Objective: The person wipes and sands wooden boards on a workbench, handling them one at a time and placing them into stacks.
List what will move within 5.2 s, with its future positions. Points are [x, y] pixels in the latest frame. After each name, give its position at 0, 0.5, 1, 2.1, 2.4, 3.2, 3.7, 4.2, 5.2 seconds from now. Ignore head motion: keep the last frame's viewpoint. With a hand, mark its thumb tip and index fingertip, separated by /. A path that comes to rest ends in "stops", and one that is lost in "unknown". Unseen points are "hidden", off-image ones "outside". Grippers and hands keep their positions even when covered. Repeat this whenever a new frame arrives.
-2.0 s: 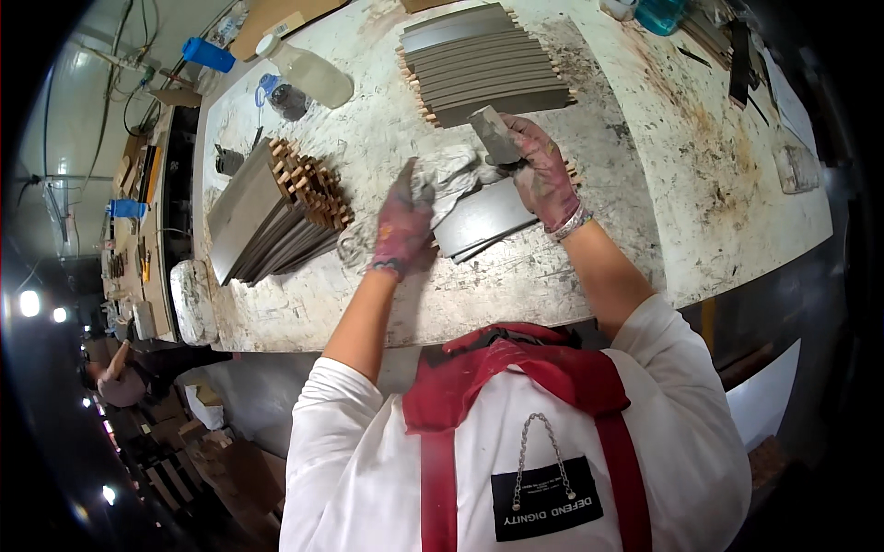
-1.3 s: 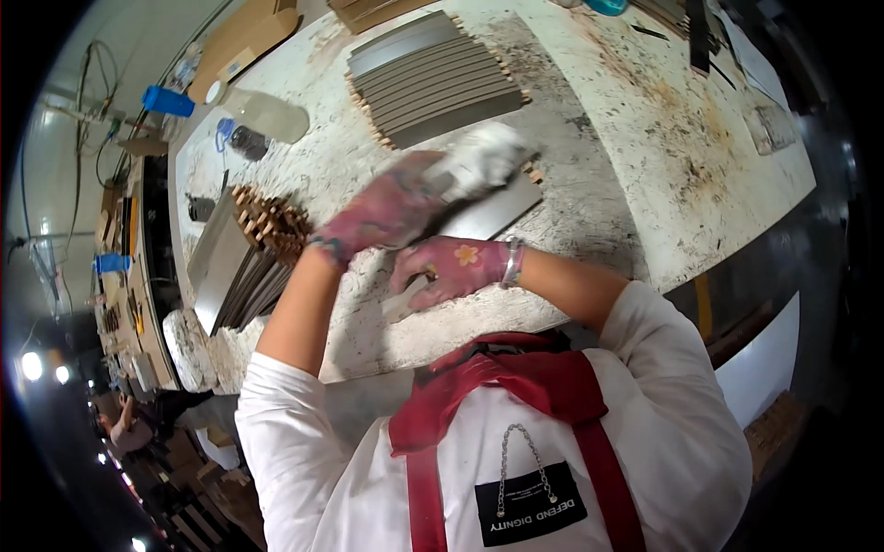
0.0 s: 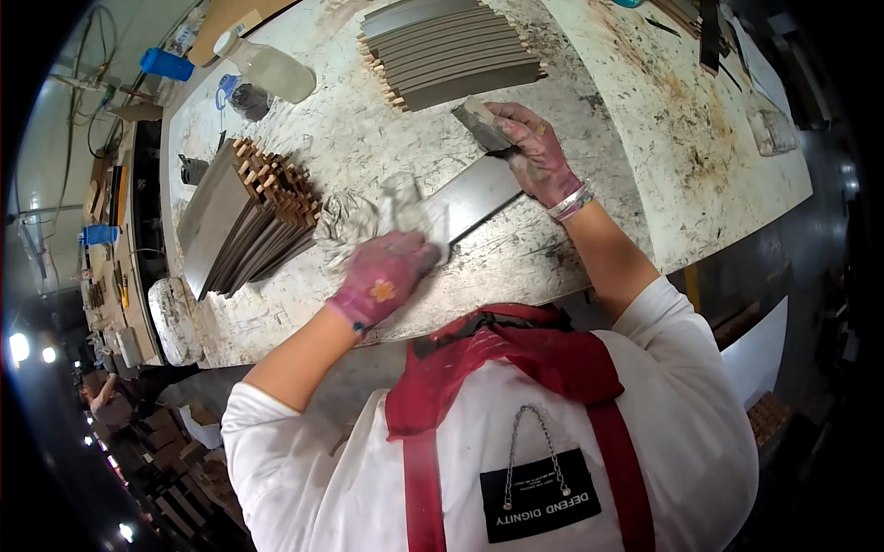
stained white rag: [384, 221] [373, 275] stops
gray sanding block: [482, 126] [478, 122] [490, 116] [541, 129] [584, 179] [614, 154] [462, 172] [432, 210] [444, 234]
gray wooden board with dowels: [470, 196] [477, 191] [488, 187] [502, 169] [497, 171] [483, 184] [457, 204] [482, 182] [486, 174]
left hand: [416, 267]/[427, 258] [462, 251]/[473, 213] [473, 242]/[469, 186] [495, 213]/[484, 155] [487, 195]/[480, 150] [420, 210]/[406, 172] [531, 256]/[531, 209] [516, 255]/[521, 217] [427, 191]/[430, 172]
right hand: [501, 120]/[482, 108] [500, 114]/[479, 106] [518, 112]/[498, 100] [536, 135]/[543, 119] [582, 189]/[583, 166] [608, 162]/[616, 135] [478, 182]/[456, 158] [457, 214]/[431, 210] [461, 242]/[447, 236]

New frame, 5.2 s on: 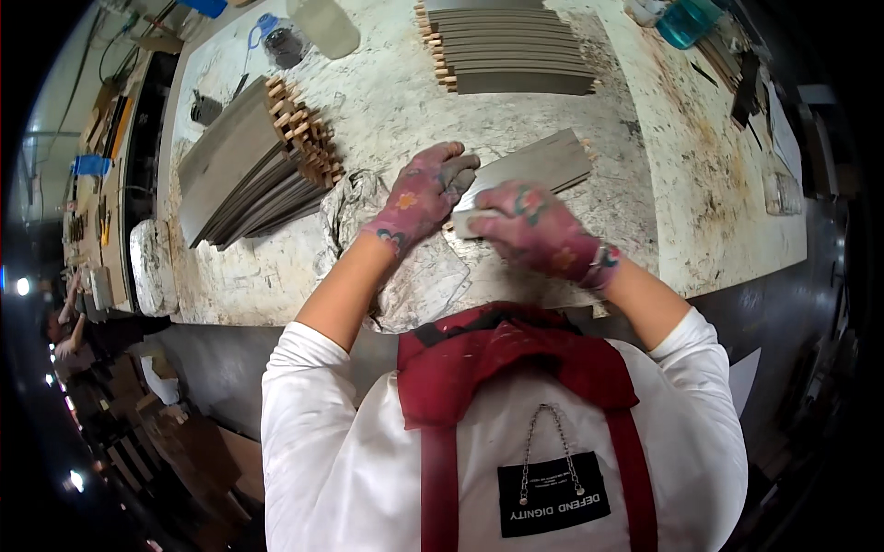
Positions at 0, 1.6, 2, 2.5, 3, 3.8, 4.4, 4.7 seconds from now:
gray sanding block: [474, 222] [629, 147] [625, 159] [637, 174] [635, 171] [605, 206] [445, 189] [585, 135]
gray wooden board with dowels: [522, 172] [187, 99] [224, 123] [217, 141] stops
gray wooden board with dowels: hidden [514, 189] [514, 189] [514, 189] [514, 189] [531, 179] [536, 173] [518, 182]
left hand: [460, 176]/[466, 158] [171, 141]/[170, 104] [219, 154]/[210, 119] [213, 155]/[178, 107] [228, 211]/[200, 151] [506, 216]/[516, 171] [519, 277]/[520, 239] [523, 276]/[532, 229]
right hand: [489, 234]/[476, 224] [641, 156]/[637, 133] [640, 170]/[636, 146] [647, 184]/[645, 162] [643, 177]/[639, 156] [606, 211]/[612, 195] [455, 207]/[448, 188] [582, 150]/[574, 129]

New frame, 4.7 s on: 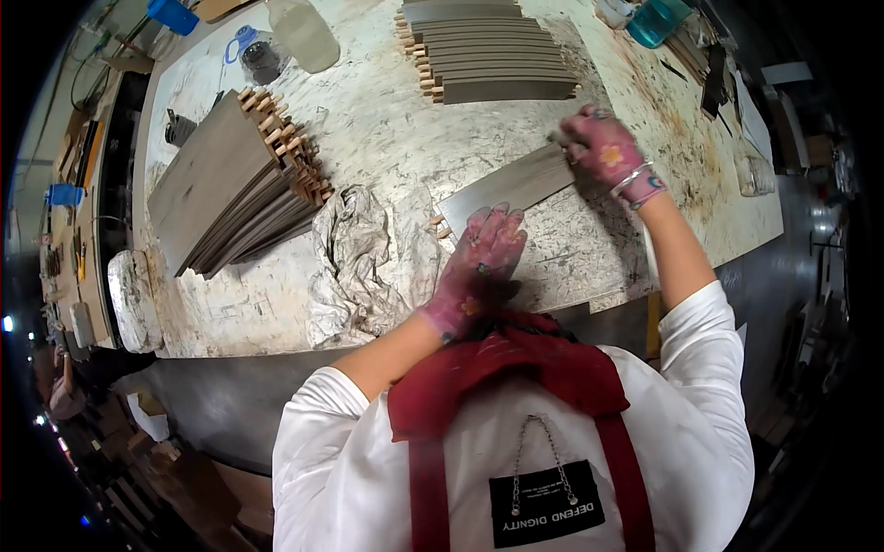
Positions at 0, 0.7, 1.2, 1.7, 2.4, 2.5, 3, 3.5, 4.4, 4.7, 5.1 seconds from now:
gray sanding block: [569, 139] [468, 158] [604, 138] [613, 176] [554, 166] [573, 204] [586, 205] [597, 238] [629, 202] [490, 215] [437, 169]
gray wooden board with dowels: [507, 189] [492, 201] [525, 181] [501, 172] [507, 179] [511, 180] [513, 191] [513, 189] [519, 189] [475, 197] [472, 205]
left hand: [519, 282]/[524, 235] [528, 280]/[535, 230] [507, 229]/[511, 172] [475, 188]/[471, 159] [492, 221]/[485, 169] [493, 218]/[488, 166] [485, 191]/[486, 161] [493, 189]/[499, 156] [514, 200]/[532, 163] [546, 244]/[550, 202] [548, 261]/[540, 219]
right hand: [566, 154]/[558, 134] [475, 171]/[460, 153] [606, 147]/[606, 130] [612, 177]/[611, 161] [560, 179]/[565, 158] [576, 209]/[580, 189] [590, 221]/[593, 199] [595, 251]/[602, 229] [624, 210]/[636, 187] [508, 226]/[492, 199] [452, 181]/[429, 166]

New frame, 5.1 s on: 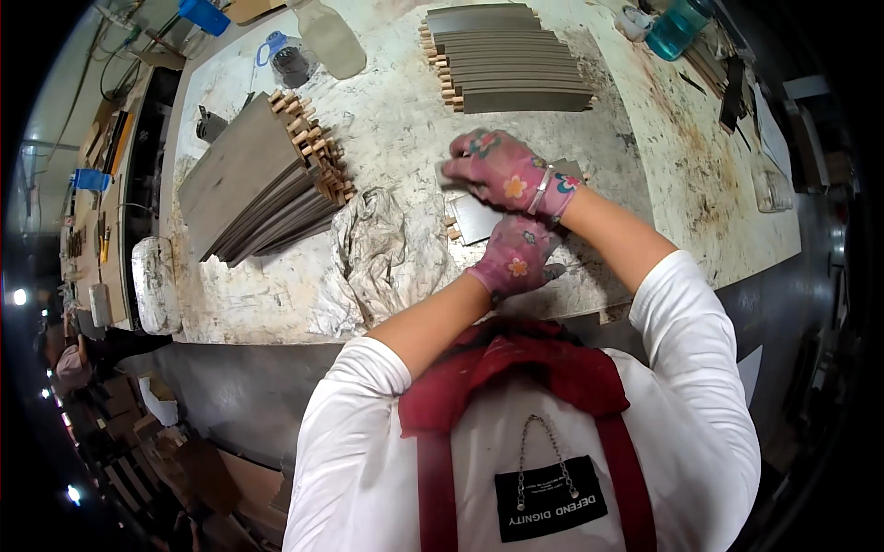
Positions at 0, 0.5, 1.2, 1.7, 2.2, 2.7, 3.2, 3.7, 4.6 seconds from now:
stained white rag: [384, 259] [384, 258] [421, 236] [413, 280] [413, 280] [413, 280] [413, 280] [399, 264] [508, 173]
gray sanding block: [456, 175] [509, 140] [508, 134] [493, 147] [632, 155] [615, 156] [579, 160] [533, 185] [487, 280]
gray wooden board with dowels: [490, 211] [508, 208] [502, 207] [520, 202] [528, 178] [462, 168] [500, 207] [500, 212] [509, 208]
left hand: [561, 269]/[556, 228] [413, 280]/[397, 223] [416, 229]/[425, 195] [481, 234]/[476, 185] [492, 222]/[492, 181] [446, 214]/[467, 191] [485, 234]/[485, 210] [379, 264]/[366, 222] [491, 189]/[491, 145]
right hand: [470, 187]/[448, 171] [513, 152]/[513, 127] [512, 148]/[513, 124] [496, 160]/[502, 137] [636, 162]/[643, 143] [630, 171]/[625, 143] [588, 166]/[586, 142] [544, 198]/[534, 174] [497, 294]/[477, 268]

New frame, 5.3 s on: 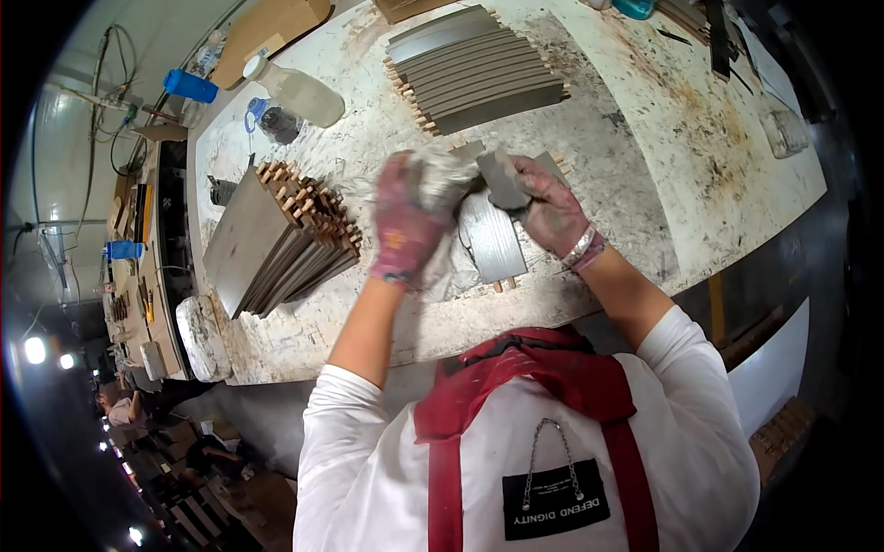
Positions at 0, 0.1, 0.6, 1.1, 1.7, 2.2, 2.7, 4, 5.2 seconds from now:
stained white rag: [435, 200] [445, 190] [446, 186] [450, 249] [444, 261] [459, 267] [464, 280] [380, 303] [380, 303]
gray sanding block: [503, 181] [505, 168] [474, 133] [454, 161] [451, 172] [450, 159] [441, 166] [523, 212] [554, 184]
gray wooden board with dowels: [488, 228] [491, 224] [487, 223] [476, 206] [482, 223] [472, 212] [479, 222] [463, 232] [185, 212]
left hand: [448, 195]/[419, 162] [482, 207]/[460, 169] [453, 202]/[438, 179] [474, 275]/[476, 247] [456, 253]/[460, 225] [475, 287]/[477, 261] [477, 298]/[485, 276] [473, 294]/[471, 269] [176, 267]/[167, 241]
right hand: [525, 178]/[498, 162] [528, 169]/[505, 154] [485, 145]/[477, 126] [463, 163]/[455, 146] [463, 174]/[453, 151] [461, 158]/[452, 141] [452, 168]/[444, 144] [546, 207]/[520, 192] [580, 187]/[557, 170]

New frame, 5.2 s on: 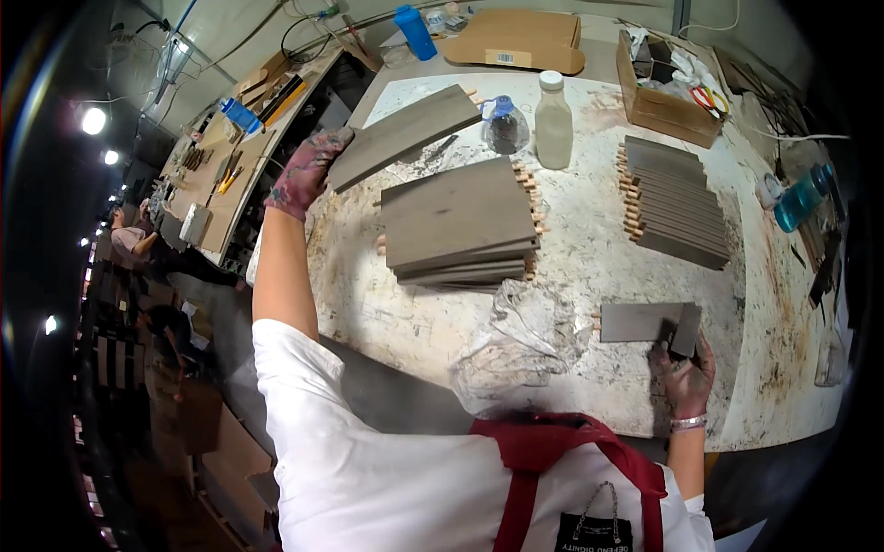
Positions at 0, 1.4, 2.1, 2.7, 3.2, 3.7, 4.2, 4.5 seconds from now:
gray sanding block: [685, 330] [723, 352] [695, 321] [704, 338] [599, 335] [658, 281] stops
gray wooden board with dowels: [403, 135] [524, 190] stops
gray wooden board with dowels: [644, 322] [644, 322] [661, 324] [649, 324] [657, 322] [638, 321] [629, 322] [626, 323]
left hand: [338, 170]/[351, 142] [503, 230]/[519, 174] [635, 344]/[657, 316] [586, 392]/[604, 354] [643, 398]/[657, 359] [621, 396]/[639, 346] [595, 327]/[596, 295] [590, 330]/[596, 306]
right hand: [700, 342]/[692, 321] [727, 358]/[727, 342] [693, 327]/[701, 316] [706, 348]/[709, 331] [613, 344]/[599, 332] [657, 287]/[663, 267] stops

